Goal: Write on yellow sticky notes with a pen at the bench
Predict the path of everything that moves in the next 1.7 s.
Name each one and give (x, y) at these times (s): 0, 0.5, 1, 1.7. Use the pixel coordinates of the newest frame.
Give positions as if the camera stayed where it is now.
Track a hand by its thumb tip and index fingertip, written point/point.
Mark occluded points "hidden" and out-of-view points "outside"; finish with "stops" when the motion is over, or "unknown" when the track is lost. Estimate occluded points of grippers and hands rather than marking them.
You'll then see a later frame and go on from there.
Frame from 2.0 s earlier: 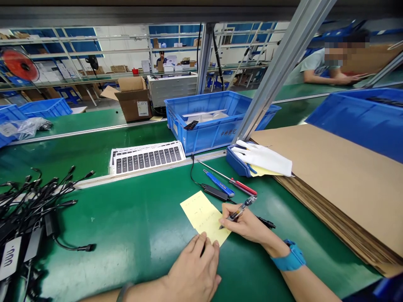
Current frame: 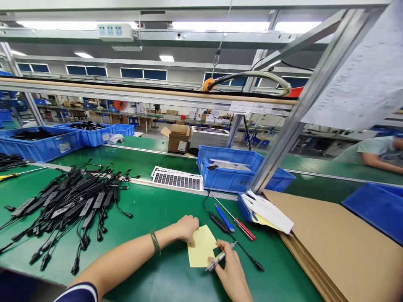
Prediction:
black and clear pen: (220, 257) (203, 232) outside outside
yellow sticky note sheet: (202, 247) (197, 242) (263, 270) (237, 201)
left hand: (197, 255)/(197, 233) (194, 237)/(195, 229) (257, 260)/(249, 255) (231, 198)/(230, 199)
right hand: (212, 256)/(213, 245) (203, 228)/(206, 225) outside outside

